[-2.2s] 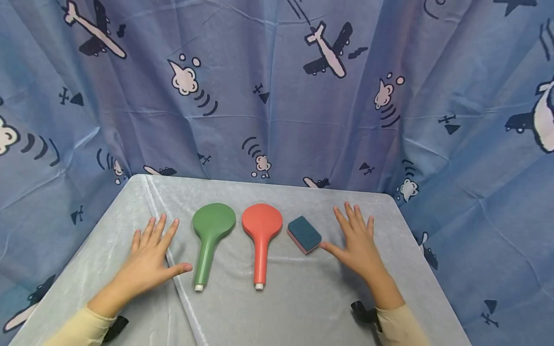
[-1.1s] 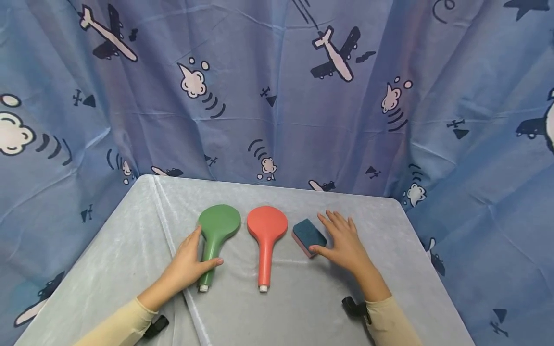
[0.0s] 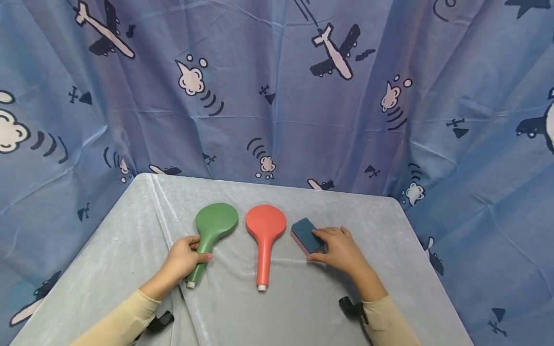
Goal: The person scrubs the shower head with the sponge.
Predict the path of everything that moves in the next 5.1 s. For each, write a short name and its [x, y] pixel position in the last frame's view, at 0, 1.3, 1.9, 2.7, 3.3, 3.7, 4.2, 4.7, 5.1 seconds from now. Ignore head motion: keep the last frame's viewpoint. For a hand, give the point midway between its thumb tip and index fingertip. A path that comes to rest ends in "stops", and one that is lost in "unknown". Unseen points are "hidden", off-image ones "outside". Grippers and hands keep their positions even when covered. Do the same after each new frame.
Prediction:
green shower head: [211, 233] [242, 202] [254, 207] [257, 208] [259, 210] [261, 212] [262, 214] stops
pink and blue sponge: [307, 236] [312, 219] [313, 210] [295, 226] [285, 238] [305, 217] [319, 209] [318, 209] [290, 228]
left hand: [216, 246] [237, 218] [248, 224] [250, 227] [251, 228] [252, 230] [253, 233] stops
right hand: [319, 244] [325, 226] [327, 220] [313, 235] [304, 243] [317, 229] [327, 221] [325, 221] [308, 238]

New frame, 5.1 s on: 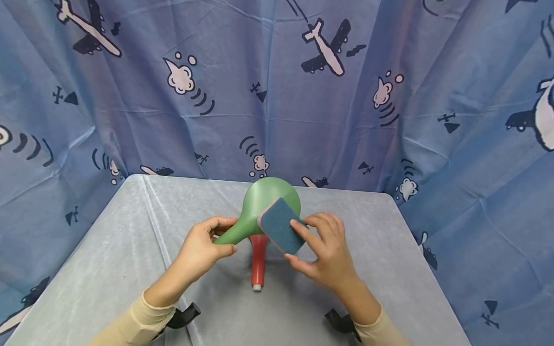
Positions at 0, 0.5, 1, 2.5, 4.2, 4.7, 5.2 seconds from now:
green shower head: [255, 216] [253, 217] [253, 218] [254, 238] [254, 210] [257, 212] [259, 212]
pink and blue sponge: [282, 227] [277, 233] [276, 233] [279, 227] [284, 227] [279, 231] [275, 235]
left hand: [247, 235] [249, 236] [251, 237] [255, 244] [251, 232] [255, 238] [258, 242]

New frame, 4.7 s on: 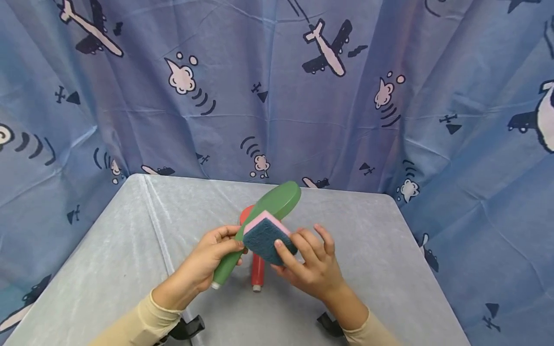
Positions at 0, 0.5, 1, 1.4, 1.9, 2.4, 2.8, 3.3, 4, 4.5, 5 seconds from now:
green shower head: [257, 212] [259, 212] [259, 219] [269, 221] [269, 216] [263, 209] [263, 210] [264, 217] [262, 220] stops
pink and blue sponge: [279, 231] [274, 236] [286, 233] [318, 213] [327, 201] [320, 201] [317, 204] [321, 201] [319, 203] [318, 204] [315, 208]
left hand: [255, 238] [258, 242] [258, 244] [258, 240] [258, 234] [256, 230] [254, 228] [253, 231] stops

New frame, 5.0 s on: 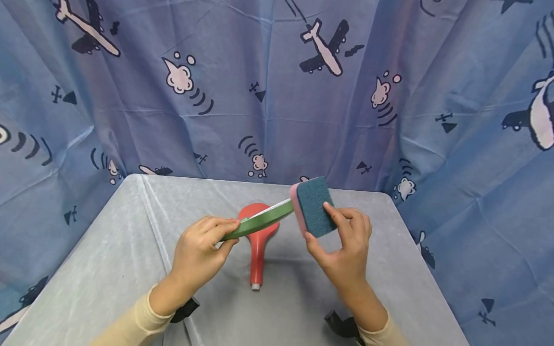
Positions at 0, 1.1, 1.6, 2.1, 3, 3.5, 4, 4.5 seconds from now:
green shower head: [261, 220] [255, 232] [254, 232] [266, 228] [266, 223] [265, 206] [261, 227] [269, 228]
pink and blue sponge: [313, 207] [281, 225] [279, 226] [313, 202] [318, 208] [274, 237] [290, 221] [315, 207]
left hand: [248, 231] [253, 241] [253, 241] [254, 238] [259, 236] [263, 240] [264, 241] [265, 244]
right hand: [324, 219] [290, 239] [291, 237] [323, 214] [331, 223] [297, 246] [309, 235] [325, 225]

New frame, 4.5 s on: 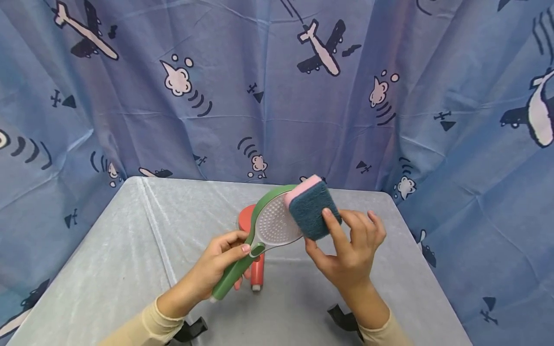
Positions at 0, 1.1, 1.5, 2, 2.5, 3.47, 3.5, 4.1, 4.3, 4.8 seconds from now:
green shower head: [267, 229] [258, 219] [257, 211] [252, 213] [250, 212] [256, 236] [256, 236] [250, 251] [244, 252] [245, 222]
pink and blue sponge: [313, 208] [301, 214] [275, 236] [292, 219] [302, 212] [286, 222] [285, 222] [274, 234] [270, 238] [280, 227]
left hand: [263, 244] [254, 238] [252, 238] [250, 235] [249, 232] [271, 245] [271, 245] [252, 239] [250, 239] [235, 215]
right hand: [323, 225] [315, 229] [297, 245] [308, 233] [315, 229] [301, 237] [300, 238] [293, 242] [292, 246] [294, 237]

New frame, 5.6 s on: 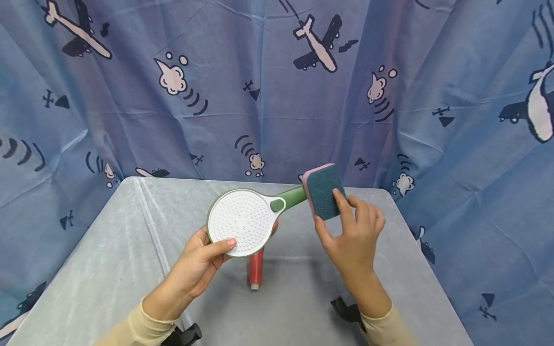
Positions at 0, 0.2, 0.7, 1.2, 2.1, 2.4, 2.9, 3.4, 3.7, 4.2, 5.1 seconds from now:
green shower head: [255, 216] [256, 216] [256, 216] [249, 208] [243, 214] [248, 227] [253, 224] [255, 224] [254, 227] [247, 221] [262, 214]
pink and blue sponge: [324, 191] [311, 199] [318, 196] [339, 188] [312, 203] [279, 230] [299, 208] [305, 204] [328, 191] [334, 190] [350, 187]
left hand: [244, 228] [245, 227] [244, 227] [234, 219] [237, 223] [243, 227] [240, 232] [242, 242] [233, 251] [208, 243] [229, 216]
right hand: [332, 205] [320, 212] [328, 209] [353, 200] [320, 216] [295, 239] [311, 219] [319, 215] [344, 201] [350, 201] [363, 198]

